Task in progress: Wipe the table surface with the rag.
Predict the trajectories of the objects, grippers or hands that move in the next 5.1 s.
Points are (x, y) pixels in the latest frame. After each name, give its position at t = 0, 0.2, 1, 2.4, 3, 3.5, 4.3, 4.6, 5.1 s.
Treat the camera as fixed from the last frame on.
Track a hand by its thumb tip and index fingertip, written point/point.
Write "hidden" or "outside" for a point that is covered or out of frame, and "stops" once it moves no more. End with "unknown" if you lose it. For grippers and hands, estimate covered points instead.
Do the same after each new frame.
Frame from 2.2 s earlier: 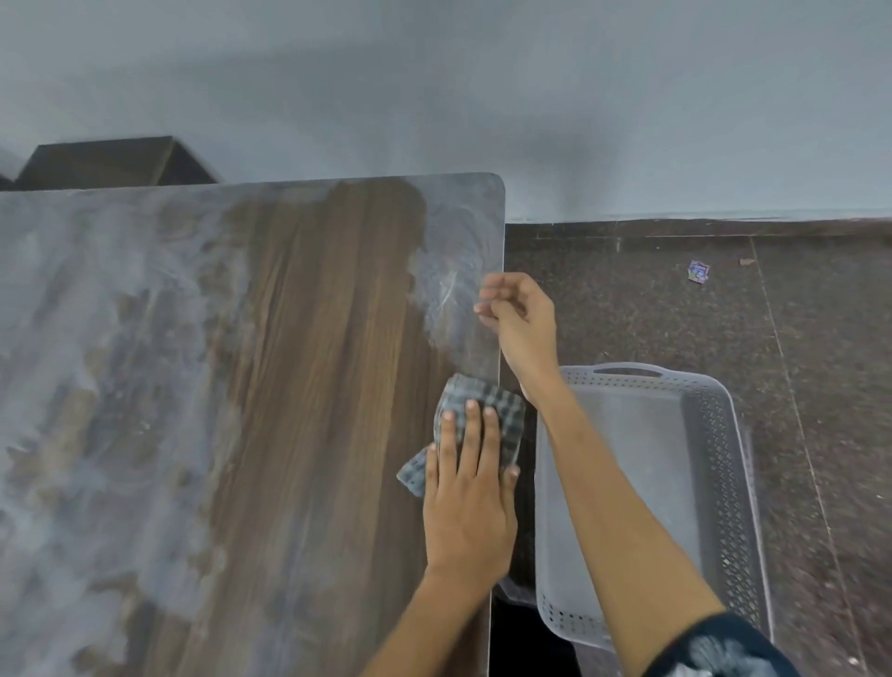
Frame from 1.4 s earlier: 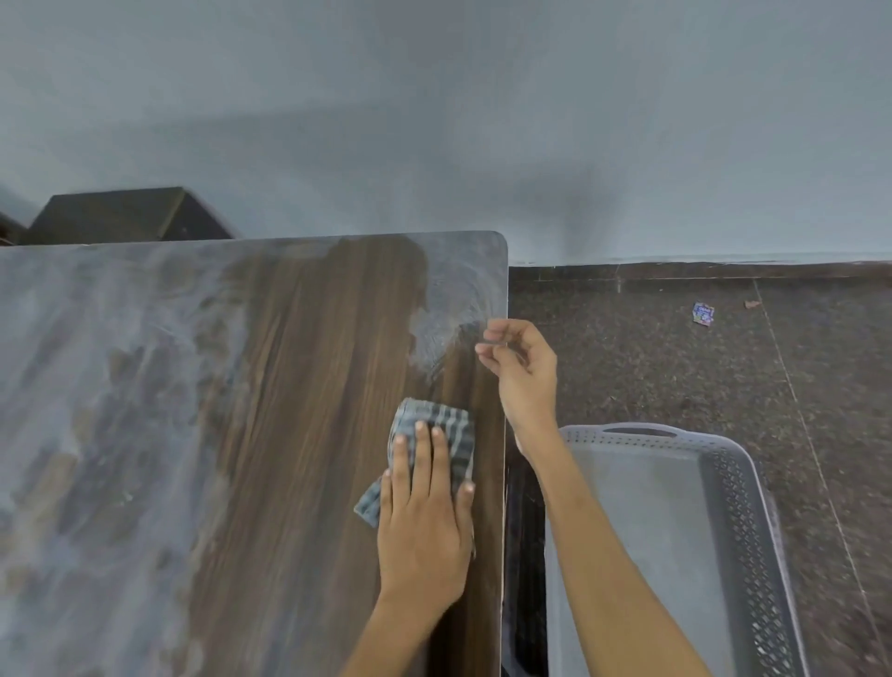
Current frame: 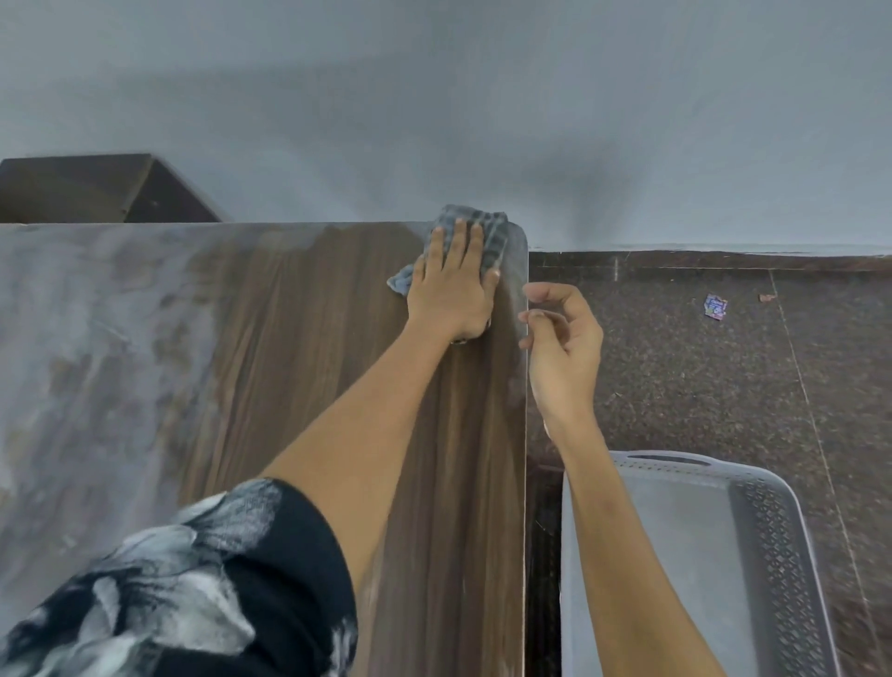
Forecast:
gray checkered rag: (457, 248) (456, 309) (481, 257) (397, 276) (460, 351) (467, 439) (270, 561) (288, 599) outside
left hand: (491, 265)/(470, 222) (494, 331)/(469, 279) (509, 299)/(500, 242) (328, 367)/(304, 324) (323, 372)/(319, 340) (320, 404)/(320, 373) (305, 502)/(275, 450) (318, 564)/(300, 483) outside/(182, 619)
right hand: (534, 314)/(525, 293) (516, 307)/(505, 286) (474, 228)/(503, 191) (385, 234)/(414, 200) (452, 309)/(479, 262) (456, 404)/(483, 351) (262, 510)/(253, 478) (263, 626)/(304, 542) outside

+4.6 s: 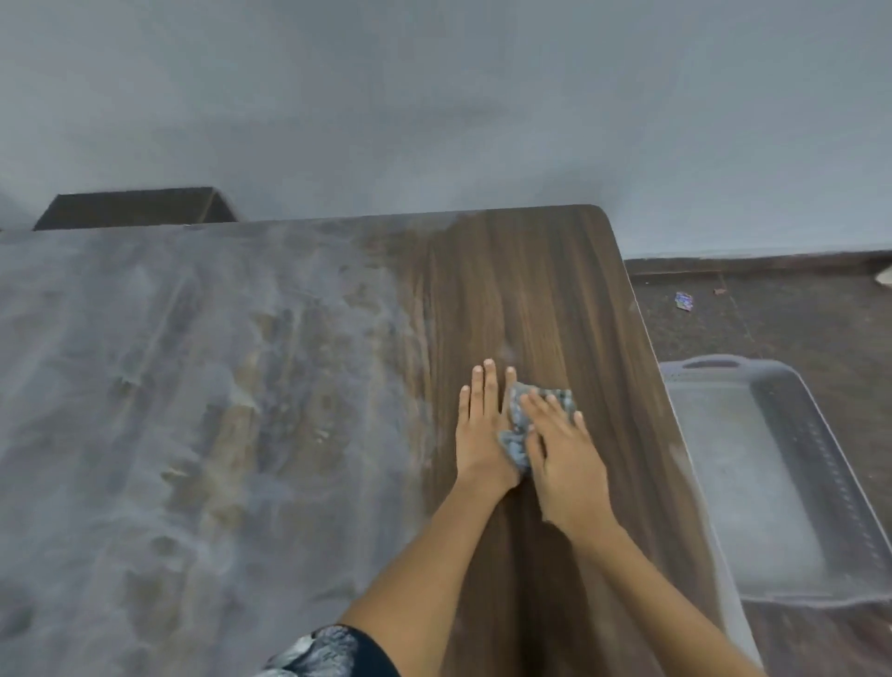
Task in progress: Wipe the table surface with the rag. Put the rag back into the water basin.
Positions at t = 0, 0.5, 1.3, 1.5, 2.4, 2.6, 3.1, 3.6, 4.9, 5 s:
gray checkered rag: (532, 423) (595, 558) outside outside (109, 457) (98, 461) outside hidden hidden hidden
left hand: (523, 422)/(507, 364) (426, 514)/(427, 476) (361, 635)/(356, 571) (255, 633)/(255, 574) (72, 463)/(78, 450) (76, 451)/(79, 467) outside unknown
right hand: (532, 430)/(525, 395) (576, 566)/(585, 522) outside/(616, 668) outside (101, 463)/(162, 454) (90, 463)/(104, 460) outside unknown

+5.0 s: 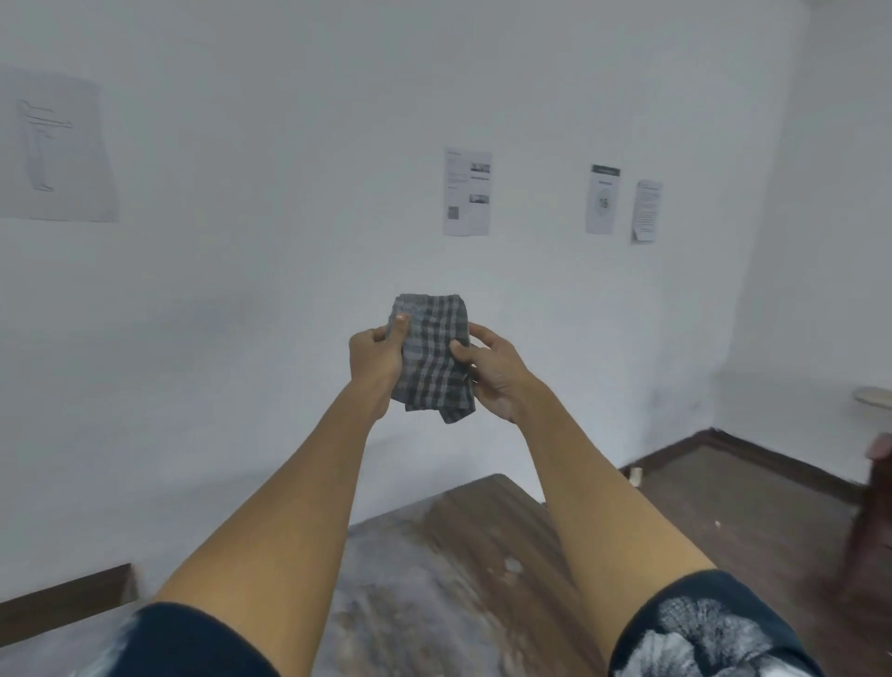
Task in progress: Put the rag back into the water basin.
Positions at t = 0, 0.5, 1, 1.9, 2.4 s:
gray checkered rag: (432, 355) (640, 446) (745, 504) (684, 599) (667, 618)
left hand: (403, 307)/(415, 334) (610, 399)/(622, 424) (706, 467)/(729, 490) (674, 593)/(661, 592) (651, 625)/(642, 621)
right hand: (449, 346)/(449, 326) (656, 440)/(655, 419) (759, 497)/(753, 481) (695, 591)/(686, 582) (687, 609)/(672, 600)

